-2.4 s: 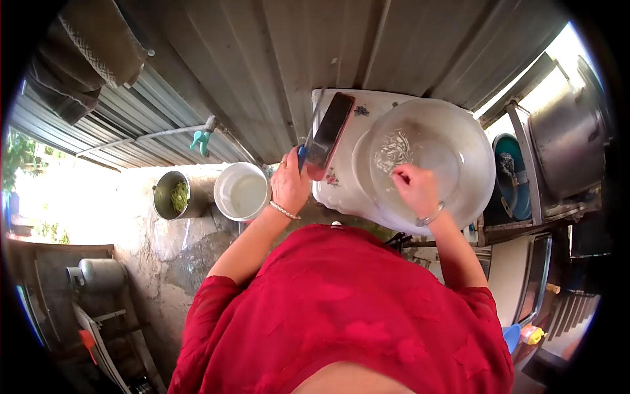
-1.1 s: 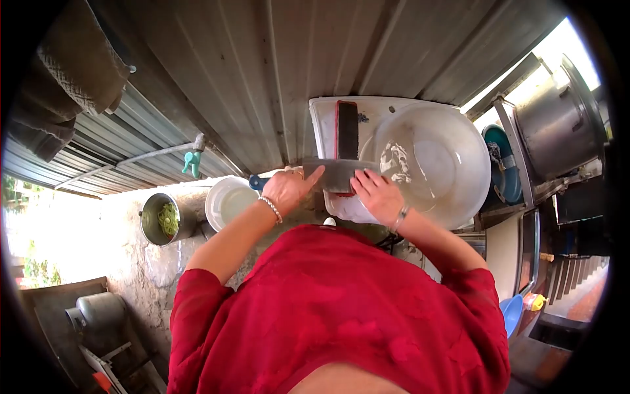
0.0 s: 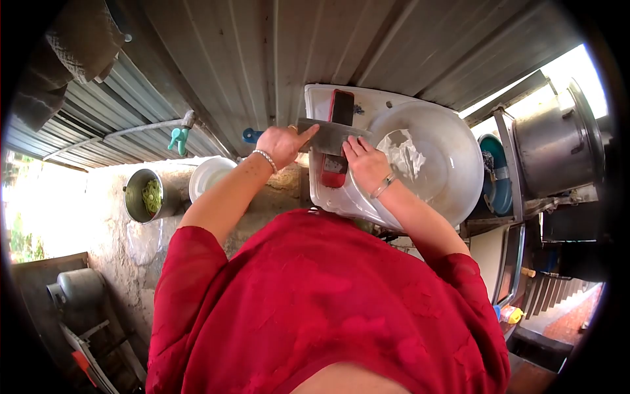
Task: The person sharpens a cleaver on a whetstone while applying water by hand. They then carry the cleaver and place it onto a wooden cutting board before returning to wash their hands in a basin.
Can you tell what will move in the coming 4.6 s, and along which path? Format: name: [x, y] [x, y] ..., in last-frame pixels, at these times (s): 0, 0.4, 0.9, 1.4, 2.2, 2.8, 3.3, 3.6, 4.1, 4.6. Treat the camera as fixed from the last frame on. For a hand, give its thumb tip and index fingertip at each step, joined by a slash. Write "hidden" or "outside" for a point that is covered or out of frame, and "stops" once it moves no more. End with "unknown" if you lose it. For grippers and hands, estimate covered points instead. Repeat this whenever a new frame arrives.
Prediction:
cleaver with blue handle: [322, 136] [322, 130] [316, 136] [311, 153] [310, 145] [312, 145] [314, 131] [316, 147] [322, 130] [329, 135]
left hand: [297, 141]/[317, 127] [296, 140]/[316, 121] [292, 150]/[310, 128] [285, 168]/[303, 144] [291, 165]/[301, 136] [294, 164]/[303, 136] [300, 151]/[307, 122] [297, 164]/[309, 136] [304, 148]/[315, 121] [304, 144]/[325, 127]
right hand: [354, 159]/[349, 143] [355, 149]/[348, 133] [354, 150]/[342, 135] [354, 165]/[337, 152] [352, 146]/[338, 134] [359, 148]/[342, 135] [355, 134]/[344, 121] [360, 151]/[347, 140] [362, 139]/[351, 125] [364, 156]/[356, 138]

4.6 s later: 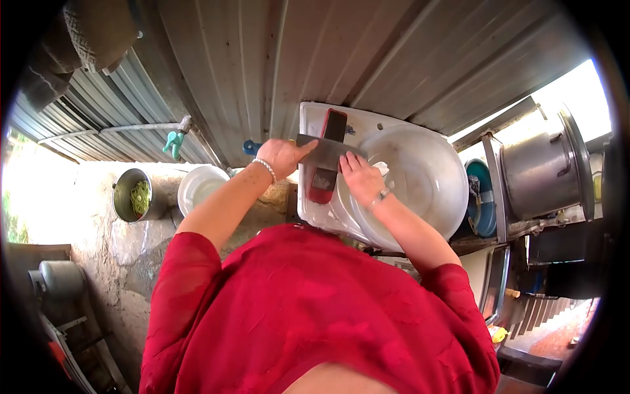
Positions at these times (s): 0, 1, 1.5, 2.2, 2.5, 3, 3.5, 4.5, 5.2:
cleaver with blue handle: [320, 153] [328, 175] [331, 178] [336, 174] [335, 153] [333, 162] [329, 178] [322, 153] [313, 178]
left hand: [295, 159]/[317, 144] [284, 155]/[283, 154] [290, 159]/[289, 158] [289, 158]/[289, 155] [293, 141]/[292, 137] [286, 150]/[285, 147] [280, 166]/[279, 163] [273, 150]/[271, 150] [261, 175]/[259, 172]
right hand: [352, 175]/[345, 157] [358, 206]/[355, 186] [355, 215]/[353, 195] [360, 211]/[360, 192] [359, 187]/[360, 169] [359, 195]/[358, 177] [355, 211]/[353, 192] [351, 180]/[347, 161] [344, 206]/[339, 188]

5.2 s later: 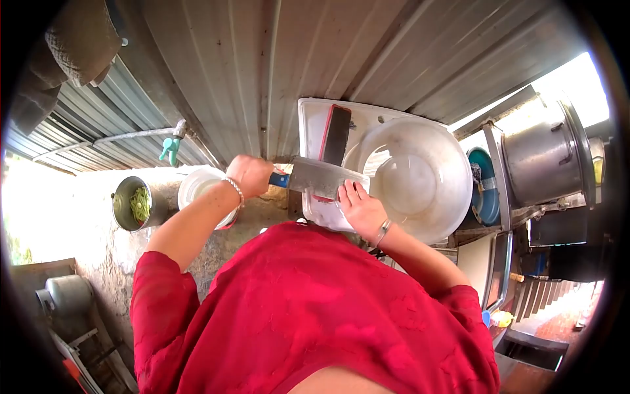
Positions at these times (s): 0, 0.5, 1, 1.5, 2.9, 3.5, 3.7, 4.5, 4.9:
cleaver with blue handle: [317, 177] [316, 175] [318, 160] [319, 153] [310, 175] [303, 161] [302, 180] stops
left hand: [264, 177]/[261, 174] [261, 179]/[260, 177] [263, 167]/[262, 167] [264, 161]/[262, 162] [257, 189]/[254, 188] [267, 198]/[260, 190] [263, 212]/[258, 205] [259, 213]/[259, 205] [257, 208]/[257, 198]
right hand: [350, 204]/[344, 186] [349, 200]/[344, 182] [352, 181]/[346, 165] [397, 169]/[391, 174] [353, 189]/[347, 176] [346, 164]/[338, 148] [347, 180]/[338, 164] [349, 185]/[341, 169] [347, 186]/[339, 170]

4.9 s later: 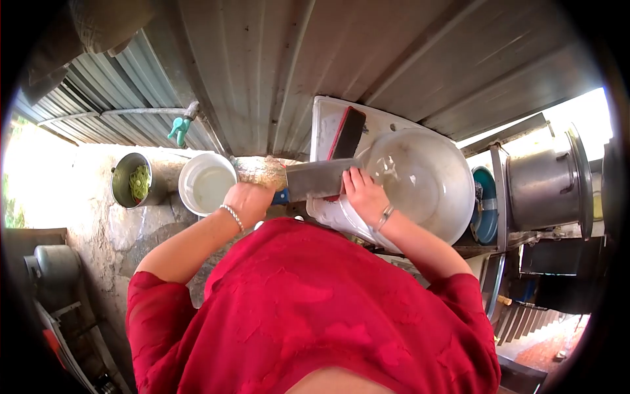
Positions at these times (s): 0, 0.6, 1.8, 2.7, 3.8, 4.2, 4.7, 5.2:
cleaver with blue handle: [312, 180] [315, 156] [335, 173] [352, 163] [351, 174] [347, 169] [337, 179] [329, 173]
left hand: [262, 198]/[264, 189] [267, 177]/[270, 166] [284, 161]/[287, 158] [306, 138]/[309, 138] [299, 152]/[300, 152] [296, 154]/[296, 151] [283, 168]/[283, 165] [274, 169]/[273, 166]
right hand: [354, 188]/[348, 171] [354, 166]/[349, 148] [366, 204]/[366, 187] [373, 203]/[377, 188] [377, 212]/[379, 195] [377, 205]/[378, 190] [370, 208]/[370, 191] [363, 201]/[362, 182]

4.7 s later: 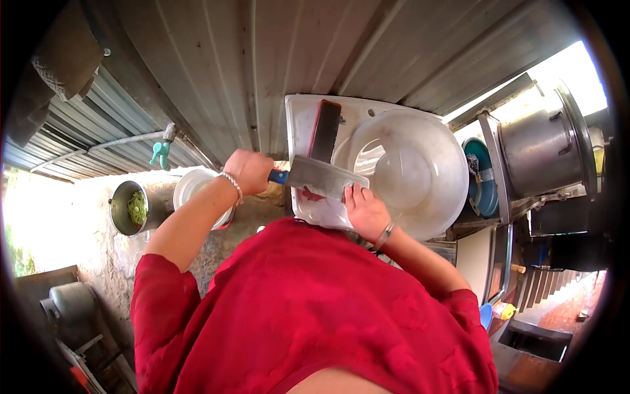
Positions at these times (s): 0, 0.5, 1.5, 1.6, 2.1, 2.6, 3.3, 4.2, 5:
cleaver with blue handle: [316, 177] [307, 172] [297, 146] [295, 156] [284, 180] [285, 175] [288, 167] [289, 179] [292, 169]
left hand: [260, 176]/[260, 172] [251, 178]/[251, 175] [246, 164]/[245, 164] [243, 174]/[241, 174] [237, 203]/[236, 201] [243, 207]/[243, 200] [246, 196]/[245, 190] [246, 212]/[246, 205] [251, 202]/[250, 196]
right hand: [355, 201]/[352, 183] [347, 195]/[343, 176] [339, 162]/[334, 144] [339, 171]/[333, 153] [333, 179]/[321, 162] [332, 170]/[321, 155] [336, 164]/[324, 147] [339, 176]/[325, 160] [339, 165]/[326, 150]

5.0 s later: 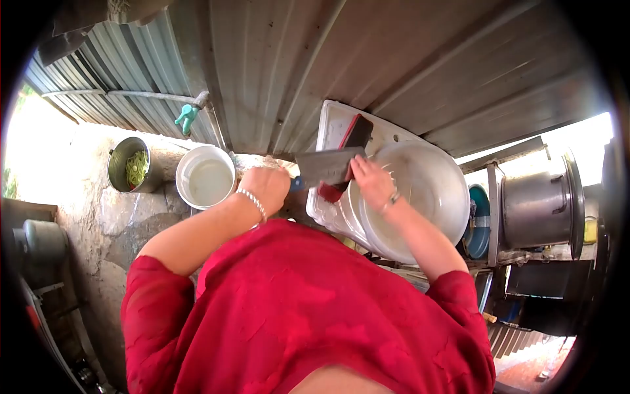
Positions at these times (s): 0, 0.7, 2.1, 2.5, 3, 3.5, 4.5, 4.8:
cleaver with blue handle: [321, 167] [326, 154] [332, 166] [338, 157] [340, 170] [332, 168] [412, 165] [426, 184]
left hand: [277, 187]/[276, 181] [279, 169]/[279, 163] [279, 161]/[279, 158] [284, 154]/[287, 151] [286, 163]/[288, 158] [278, 157]/[280, 155] [375, 200]/[370, 178] [363, 178]/[363, 143]
right hand: [362, 176]/[354, 159] [362, 166]/[359, 151] [367, 193]/[366, 178] [370, 185]/[370, 171] [370, 196]/[371, 183] [412, 194]/[407, 199] [397, 169]/[392, 172] [413, 194]/[414, 195]

